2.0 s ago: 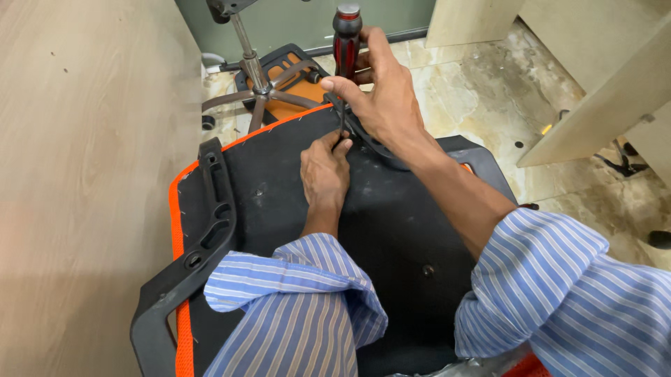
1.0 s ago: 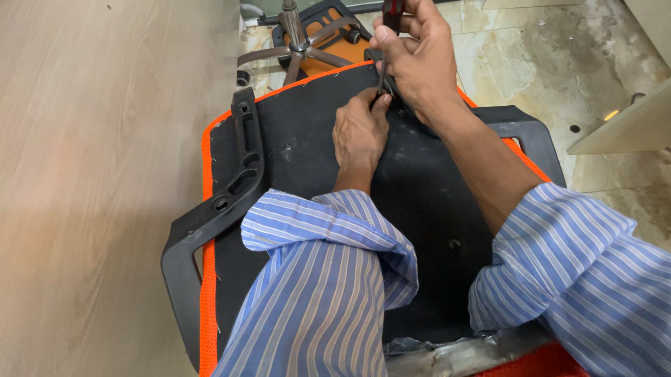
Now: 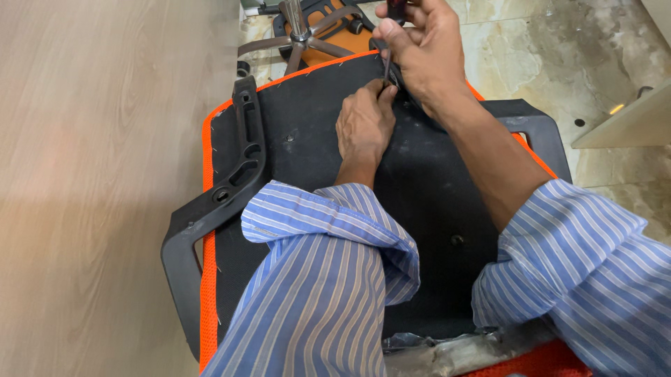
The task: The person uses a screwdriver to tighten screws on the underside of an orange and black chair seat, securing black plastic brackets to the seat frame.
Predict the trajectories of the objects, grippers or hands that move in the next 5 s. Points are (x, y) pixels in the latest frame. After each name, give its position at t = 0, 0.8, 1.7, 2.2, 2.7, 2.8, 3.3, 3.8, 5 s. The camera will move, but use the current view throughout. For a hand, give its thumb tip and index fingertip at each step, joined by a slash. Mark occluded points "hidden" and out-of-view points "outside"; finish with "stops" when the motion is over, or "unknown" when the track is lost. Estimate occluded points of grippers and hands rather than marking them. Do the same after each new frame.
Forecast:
red and black screwdriver: (395, 13) (390, 14) (405, 10) (405, 13) (394, 13) (387, 15) (411, 8) (401, 15) (398, 16)
right hand: (382, 26)/(388, 2) (381, 22)/(383, 8) (384, 28)/(390, 8) (390, 31)/(389, 5) (385, 30)/(387, 14) (373, 37)/(381, 15) (404, 17)/(395, 7) (387, 26)/(390, 10) (385, 26)/(388, 12)

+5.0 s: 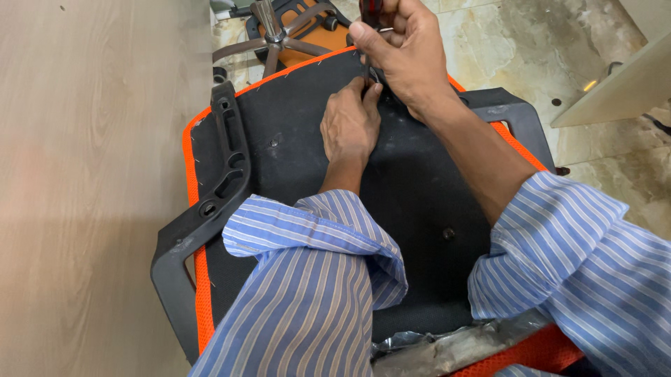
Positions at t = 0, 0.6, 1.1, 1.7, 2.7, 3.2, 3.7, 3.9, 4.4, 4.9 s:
right hand: (358, 25)/(360, 10) (366, 19)/(358, 8) (359, 26)/(359, 7) (366, 31)/(361, 5) (362, 23)/(361, 12) (368, 22)/(361, 4) (361, 30)/(359, 10) (363, 25)/(360, 4) (373, 26)/(372, 6) (372, 23)/(372, 1)

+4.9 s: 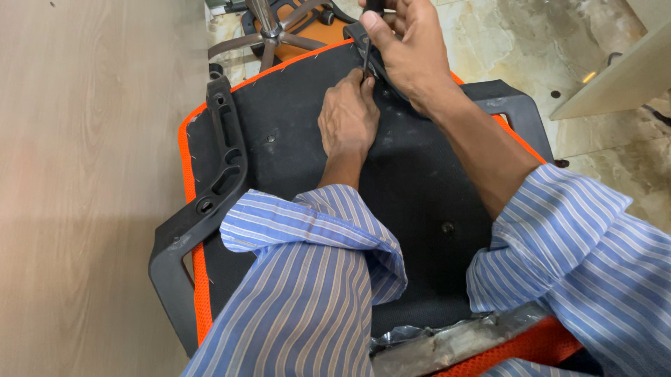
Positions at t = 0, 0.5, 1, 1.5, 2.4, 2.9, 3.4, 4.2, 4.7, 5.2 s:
red and black screwdriver: (374, 7) (374, 7) (369, 7) (370, 9) (368, 12) (370, 7) outside outside outside outside
right hand: (368, 17)/outside (371, 12)/outside (360, 18)/(359, 0) (366, 21)/outside (359, 29)/(357, 6) (363, 26)/outside (360, 32)/outside (371, 28)/outside (366, 35)/(367, 11) (368, 32)/(365, 4)

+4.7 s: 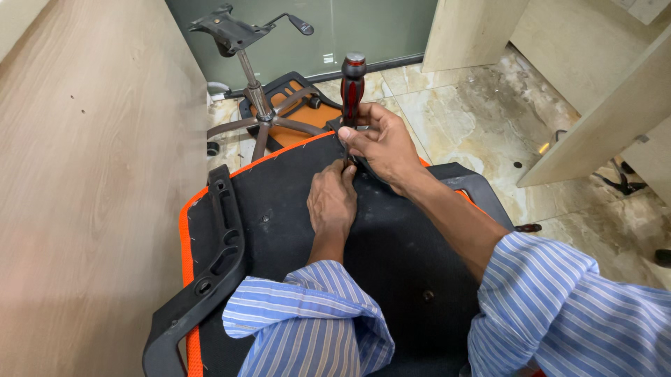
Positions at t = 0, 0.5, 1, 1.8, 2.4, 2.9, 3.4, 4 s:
right hand: (343, 132)/(343, 114) (344, 131)/(341, 110) (341, 135)/(338, 114) (336, 129)/(341, 107) (334, 128)/(331, 106) (337, 131)/(340, 108) (332, 131)/(333, 102) (335, 135)/(336, 110)

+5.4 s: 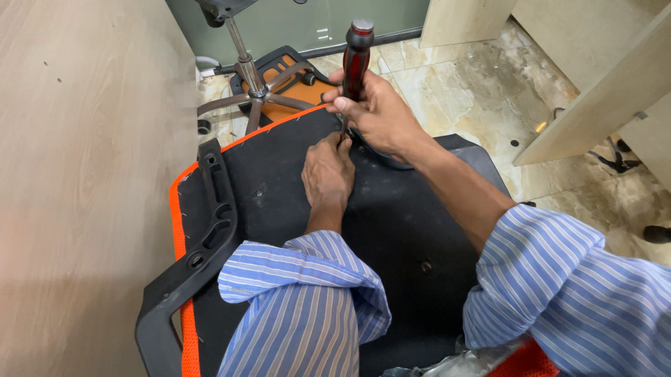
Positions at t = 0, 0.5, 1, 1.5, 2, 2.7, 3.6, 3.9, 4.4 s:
right hand: (336, 103)/(335, 80) (336, 97)/(342, 75) (336, 96)/(334, 62) (338, 98)/(337, 68) (339, 100)/(340, 67) (339, 94)/(346, 61) (343, 93)/(340, 53) (341, 99)/(336, 62) (342, 97)/(344, 66)

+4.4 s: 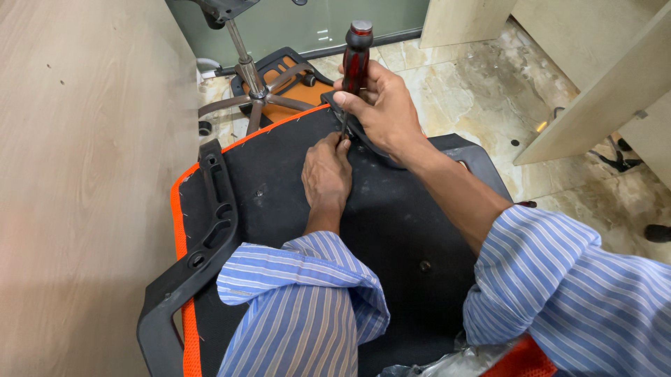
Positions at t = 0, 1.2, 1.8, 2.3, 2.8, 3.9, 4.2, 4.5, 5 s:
red and black screwdriver: (352, 75) (353, 72) (344, 77) (345, 77) (344, 77) (344, 77) (347, 81) (336, 81) (335, 82)
left hand: (345, 142)/(343, 139) (344, 142)/(343, 138) (344, 142)/(343, 138) (343, 143)/(343, 141) (342, 143)/(342, 136) (348, 137)/(346, 130) (352, 132)/(343, 125) (352, 126)/(338, 116) (352, 123)/(340, 116)
right hand: (340, 98)/(343, 67) (337, 99)/(342, 64) (333, 106)/(340, 75) (334, 99)/(332, 55) (329, 100)/(332, 60) (326, 99)/(328, 64) (327, 100)/(339, 65) stops

